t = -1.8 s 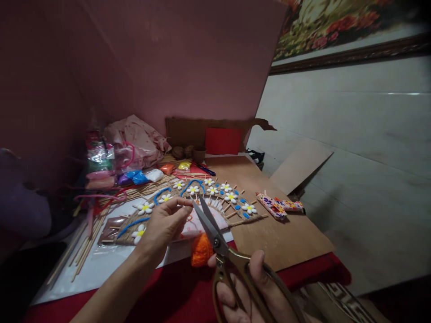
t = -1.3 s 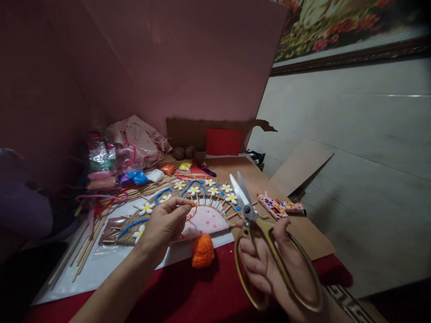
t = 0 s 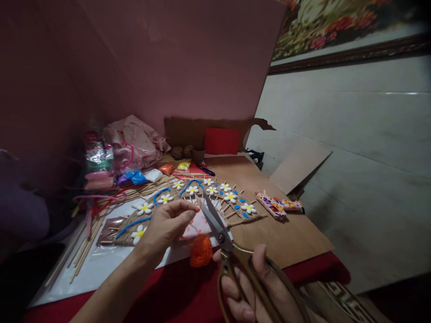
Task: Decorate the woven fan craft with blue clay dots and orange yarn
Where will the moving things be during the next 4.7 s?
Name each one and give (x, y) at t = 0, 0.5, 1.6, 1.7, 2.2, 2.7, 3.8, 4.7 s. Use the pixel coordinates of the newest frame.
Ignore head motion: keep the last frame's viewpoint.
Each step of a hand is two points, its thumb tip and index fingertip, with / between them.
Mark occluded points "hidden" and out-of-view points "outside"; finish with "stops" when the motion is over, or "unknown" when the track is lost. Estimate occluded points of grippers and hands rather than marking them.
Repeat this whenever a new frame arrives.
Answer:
brass-handled scissors: (234, 255) (242, 254) (232, 265) (233, 263) (247, 239) (249, 236) (235, 265) (232, 253)
left hand: (198, 209)/(196, 211) (193, 204)/(189, 208) (192, 202)/(189, 206) (193, 203)/(190, 206) (201, 212)/(198, 217) (199, 210)/(195, 216) (193, 202)/(190, 206) (199, 207)/(196, 210)
right hand: (256, 240)/(220, 260) (269, 242)/(228, 255) (258, 254)/(219, 272) (259, 253)/(219, 271) (264, 229)/(228, 239) (273, 227)/(230, 234) (267, 249)/(220, 276) (257, 242)/(213, 257)

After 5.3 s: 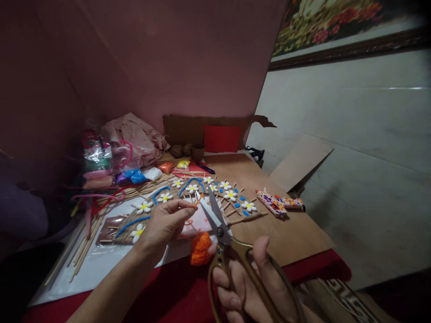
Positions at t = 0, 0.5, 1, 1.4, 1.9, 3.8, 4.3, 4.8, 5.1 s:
brass-handled scissors: (230, 250) (232, 246) (231, 244) (233, 245) hidden (242, 246) (239, 250) (236, 255) (234, 258)
orange yarn strand: (193, 212) (194, 211) (196, 207) (195, 211) (185, 207) (187, 207) (186, 203) (189, 208) (198, 207)
left hand: (198, 207)/(195, 210) (198, 207)/(194, 211) (197, 209)/(193, 213) (196, 209)/(190, 213) (187, 198)/(181, 203) (183, 197)/(179, 205) (185, 200)/(185, 203) (186, 201)/(190, 201) (190, 212)/(199, 210)
right hand: (260, 234)/(212, 250) (260, 230)/(212, 250) (259, 232)/(220, 265) (261, 231)/(223, 263) unknown

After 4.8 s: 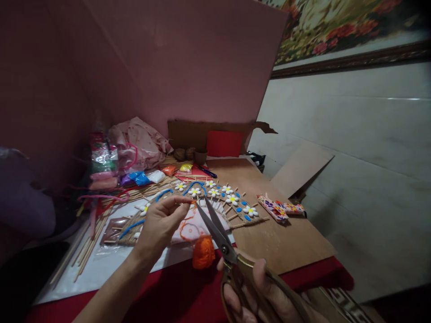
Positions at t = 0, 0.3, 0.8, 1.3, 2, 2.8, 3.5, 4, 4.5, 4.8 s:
brass-handled scissors: (239, 258) (238, 260) (239, 255) (237, 256) (248, 252) (250, 257) (231, 167) (235, 173) stops
orange yarn strand: (193, 211) (201, 210) (205, 207) (206, 212) (208, 210) (196, 209) (188, 207) (190, 203) (190, 202) (195, 205)
left hand: (191, 204)/(194, 204) (194, 215)/(202, 213) (195, 213)/(200, 215) (200, 218)/(206, 219) (199, 216)/(203, 218) (193, 209)/(194, 209) (186, 198)/(180, 203) (185, 200)/(182, 201) (185, 198)/(184, 200) (194, 202)/(192, 207)

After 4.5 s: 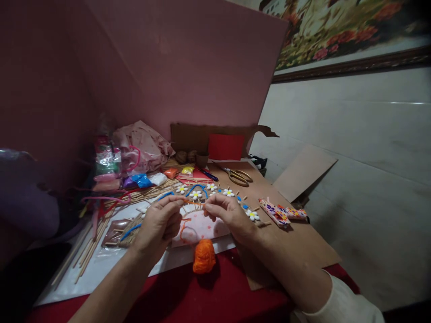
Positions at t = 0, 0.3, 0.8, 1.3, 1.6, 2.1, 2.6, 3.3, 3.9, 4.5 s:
orange yarn strand: (191, 205) (196, 208) (203, 216) (204, 219) (199, 215) (199, 214) (199, 215) (199, 210) (200, 215) (203, 215)
small black bead: hidden hidden (190, 232) (191, 235) (188, 228) (191, 221) (192, 220) (192, 219) (191, 227) hidden
left hand: (186, 201)/(185, 202) (195, 205)/(193, 210) (203, 210)/(203, 220) (206, 214)/(201, 223) (200, 208)/(195, 216) (196, 206)/(190, 214) (203, 211)/(196, 214) (197, 206)/(190, 212) (203, 210)/(196, 215) (206, 214)/(200, 218)
right hand: (204, 204)/(206, 211) (213, 199)/(213, 207) (210, 206)/(211, 214) (206, 209)/(209, 216) (207, 210)/(208, 217) (207, 215)/(208, 222) (203, 217)/(203, 223) (212, 202)/(211, 207) (203, 212)/(206, 215) (208, 208)/(212, 213)

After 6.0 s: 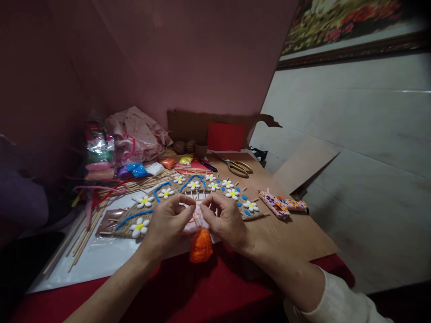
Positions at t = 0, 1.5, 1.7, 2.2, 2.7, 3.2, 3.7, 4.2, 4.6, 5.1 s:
orange yarn strand: (198, 207) (196, 208) (193, 211) (189, 215) (189, 212) (198, 208) (194, 201) (191, 192) (191, 200) (194, 202)
small black bead: hidden (185, 220) (185, 219) (180, 213) (185, 216) (192, 201) hidden hidden hidden hidden
left hand: (199, 207)/(196, 209) (199, 201)/(193, 209) (198, 200)/(191, 207) (184, 194)/(176, 202) (194, 195)/(188, 200) (200, 202)/(190, 210) (191, 194)/(185, 203) (177, 186)/(177, 194) (183, 191)/(185, 199) (183, 191)/(187, 198)
right hand: (202, 206)/(202, 212) (202, 204)/(200, 206) (197, 211)/(198, 213) (206, 211)/(208, 217) (192, 216)/(191, 206) (203, 202)/(200, 201) (206, 194)/(202, 186) (210, 194)/(206, 193) (205, 197)/(198, 188) (201, 204)/(198, 202)

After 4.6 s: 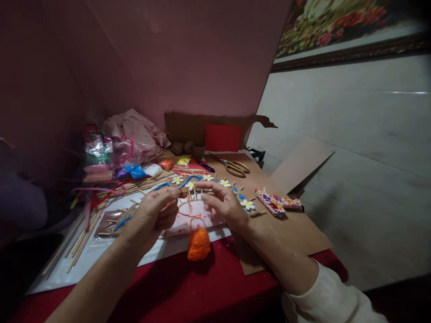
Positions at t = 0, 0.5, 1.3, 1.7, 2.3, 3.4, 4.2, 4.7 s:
small black bead: hidden hidden hidden hidden (191, 197) (170, 186) hidden hidden
left hand: (181, 191)/(183, 198) (180, 191)/(184, 197) (177, 187)/(182, 194) (175, 187)/(180, 195) (189, 195)/(192, 205) (170, 184)/(174, 193) (184, 193)/(189, 202) (168, 184)/(175, 188)
right hand: (202, 196)/(195, 188) (198, 203)/(195, 201) (202, 206)/(198, 204) (208, 195)/(203, 193) (201, 195)/(201, 196) (229, 172)/(221, 179) (194, 208)/(190, 187) (209, 194)/(203, 188)

